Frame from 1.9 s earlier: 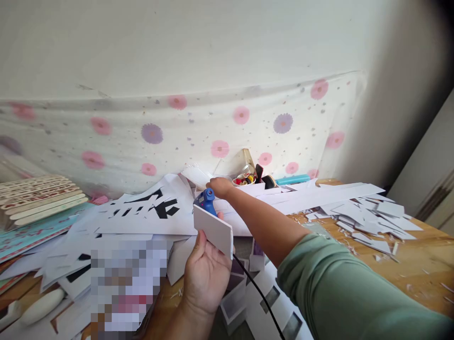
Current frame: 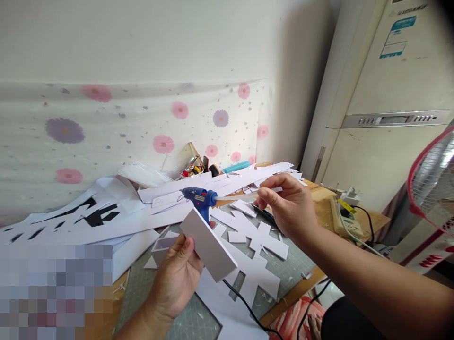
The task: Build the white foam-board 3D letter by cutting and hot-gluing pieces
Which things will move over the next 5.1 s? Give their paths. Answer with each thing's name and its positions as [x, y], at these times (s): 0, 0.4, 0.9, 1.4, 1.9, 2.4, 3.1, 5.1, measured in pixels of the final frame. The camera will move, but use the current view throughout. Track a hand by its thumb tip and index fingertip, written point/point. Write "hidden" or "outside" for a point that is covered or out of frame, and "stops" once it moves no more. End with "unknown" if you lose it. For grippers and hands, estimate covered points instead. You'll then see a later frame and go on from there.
blue hot glue gun: [201, 198] [207, 202] [213, 208] [248, 205] [251, 206] [253, 206] [252, 210] [255, 223]
small rectangular white foam-board piece: [209, 246] [214, 251] [222, 266] [201, 242] [204, 253] [204, 254] [202, 253] [192, 242]
long translucent glue stick: [248, 195] [259, 205] [270, 215] [292, 196] [308, 199] [311, 198] [311, 200] [314, 206]
left hand: [193, 236]/[196, 221] [198, 239]/[203, 226] [208, 249]/[216, 237] [190, 230]/[196, 222] [195, 235]/[201, 247] [194, 235]/[198, 250] [193, 234]/[199, 239] [183, 229]/[188, 232]
right hand: [257, 191]/[264, 195] [235, 206]/[238, 200] [217, 221]/[211, 223] [244, 223]/[239, 217] [242, 225]/[242, 219] [243, 223]/[247, 222] [243, 227]/[246, 226] [245, 248]/[248, 248]

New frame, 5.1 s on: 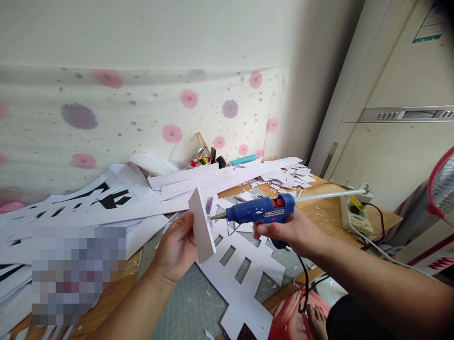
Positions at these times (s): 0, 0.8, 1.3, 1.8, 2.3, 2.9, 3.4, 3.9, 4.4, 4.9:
blue hot glue gun: [265, 211] [263, 213] [265, 216] [266, 204] [227, 194] [215, 197] [209, 194] [220, 198] [265, 184] [264, 214]
small rectangular white foam-board piece: [202, 226] [202, 224] [200, 222] [190, 213] [220, 237] [219, 238] [216, 231] [223, 238] [204, 223] [200, 222]
long translucent glue stick: [330, 195] [328, 195] [330, 195] [331, 191] [279, 199] [267, 204] [260, 195] [274, 216] [326, 191] [332, 201]
left hand: [194, 213]/[198, 216] [195, 213]/[199, 216] [191, 210]/[197, 210] [184, 207]/[188, 206] [210, 226]/[217, 218] [208, 228]/[213, 222] [204, 220]/[211, 210] [210, 225]/[217, 215] [195, 213]/[201, 215] [195, 212]/[199, 214]
right hand: [255, 233]/[257, 233] [256, 233]/[257, 232] [257, 236]/[259, 233] [259, 224]/[259, 227] [231, 192]/[218, 203] [223, 207]/[215, 219] [248, 191]/[247, 196] [229, 208]/[219, 211] [256, 202]/[248, 198] [257, 242]/[258, 240]

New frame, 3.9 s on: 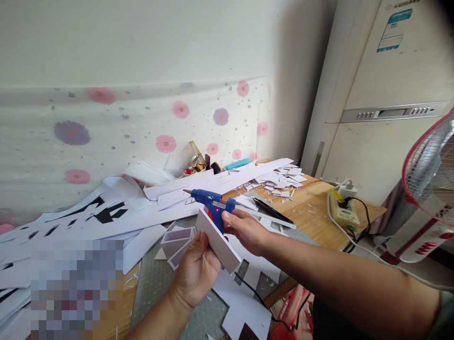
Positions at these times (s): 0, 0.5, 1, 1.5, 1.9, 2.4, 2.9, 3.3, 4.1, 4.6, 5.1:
blue hot glue gun: [215, 204] [254, 188] [256, 216] [255, 217] [255, 218] [256, 223] [257, 225] [258, 226] [258, 217] [256, 218] [257, 220]
small rectangular white foam-board piece: [219, 242] [200, 229] [197, 228] [197, 230] [196, 229] [193, 229] [191, 227] [190, 225] [200, 235] stops
long translucent glue stick: [265, 217] [306, 191] [312, 200] [310, 200] [311, 200] [309, 200] [310, 201] [310, 201] [315, 203] stops
left hand: [207, 230]/[213, 221] [191, 221]/[197, 221] [191, 220]/[195, 221] [191, 221]/[194, 225] [191, 221]/[194, 224] [188, 219]/[192, 220] [186, 217]/[190, 218] [184, 218]/[186, 222] [192, 222]/[197, 227] stops
right hand: [223, 213]/[214, 216] [247, 206]/[241, 202] [250, 243]/[251, 240] [249, 243]/[251, 238] [251, 246]/[252, 239] [253, 251]/[255, 243] [255, 254]/[252, 244] [256, 255]/[253, 246] [255, 244]/[253, 242] stops

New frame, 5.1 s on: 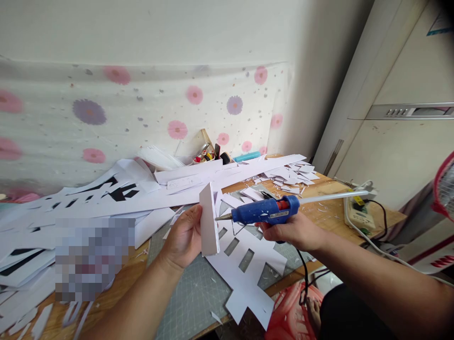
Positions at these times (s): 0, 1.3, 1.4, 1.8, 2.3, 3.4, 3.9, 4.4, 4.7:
blue hot glue gun: [270, 211] [274, 192] [270, 187] [233, 192] [216, 189] [268, 175] [292, 173] [306, 174] [302, 177]
small rectangular white foam-board piece: [209, 220] [214, 218] [218, 220] [233, 237] [223, 225] [220, 231] [232, 256] [221, 275] [222, 266]
long translucent glue stick: [336, 196] [345, 202] [331, 201] [282, 193] [263, 195] [327, 195] [363, 187] [369, 187] [358, 186]
left hand: [204, 207]/[209, 212] [207, 207]/[212, 207] [211, 209]/[217, 206] [220, 219]/[227, 212] [210, 213]/[216, 202] [215, 218]/[215, 218] [216, 243]/[222, 247] [199, 275]/[220, 272] [206, 270]/[224, 263]
right hand: [266, 236]/[266, 230] [259, 209]/[261, 208] [260, 196]/[255, 203] [236, 188]/[226, 206] [239, 192]/[237, 193] [269, 177]/[258, 186] [293, 176]/[285, 188] [306, 178]/[299, 188] [304, 179]/[298, 191]

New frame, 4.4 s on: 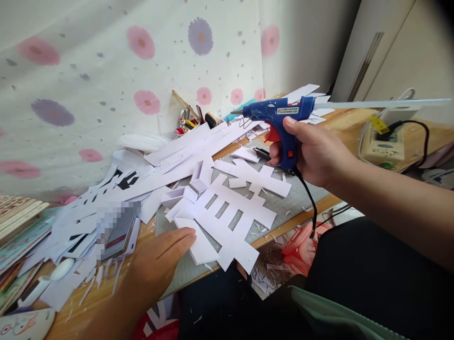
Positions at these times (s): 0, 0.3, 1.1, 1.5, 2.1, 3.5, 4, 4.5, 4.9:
blue hot glue gun: [282, 113] [277, 119] [253, 149] [233, 174] [210, 201] stops
small rectangular white foam-board piece: [198, 242] [202, 233] [203, 229] [202, 228] [198, 233] [202, 229] stops
long translucent glue stick: [380, 104] [361, 108] [335, 142] [305, 177] [274, 212] [276, 217] [277, 214] [276, 211] [275, 205]
left hand: [176, 245]/[195, 240] [186, 240]/[201, 232] [186, 233]/[204, 229] [188, 230]/[205, 227] [179, 237]/[191, 228] [176, 233]/[188, 219] stops
right hand: [282, 119]/[276, 136] [280, 122]/[275, 140] [242, 175]/[247, 171] unknown

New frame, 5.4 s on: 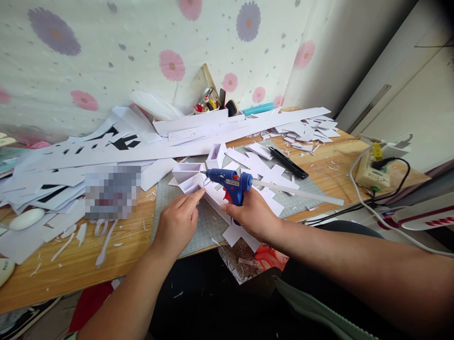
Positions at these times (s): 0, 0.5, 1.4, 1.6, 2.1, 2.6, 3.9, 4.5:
blue hot glue gun: [231, 180] [230, 181] [256, 158] [274, 152] [283, 155] [287, 157] stops
long translucent glue stick: [297, 193] [296, 192] [333, 179] [355, 168] [372, 171] [379, 176] [384, 178] [379, 178]
left hand: [189, 205]/[205, 190] [190, 205]/[205, 190] [195, 205]/[204, 188] [200, 208]/[209, 191] [199, 209]/[206, 192] [190, 205]/[200, 187] [182, 195]/[183, 190] [187, 196]/[186, 185]
right hand: [223, 204]/[226, 198] [223, 204]/[226, 198] [239, 180]/[242, 179] [255, 171]/[258, 168] [266, 176]/[266, 172] [268, 178]/[268, 174] stops

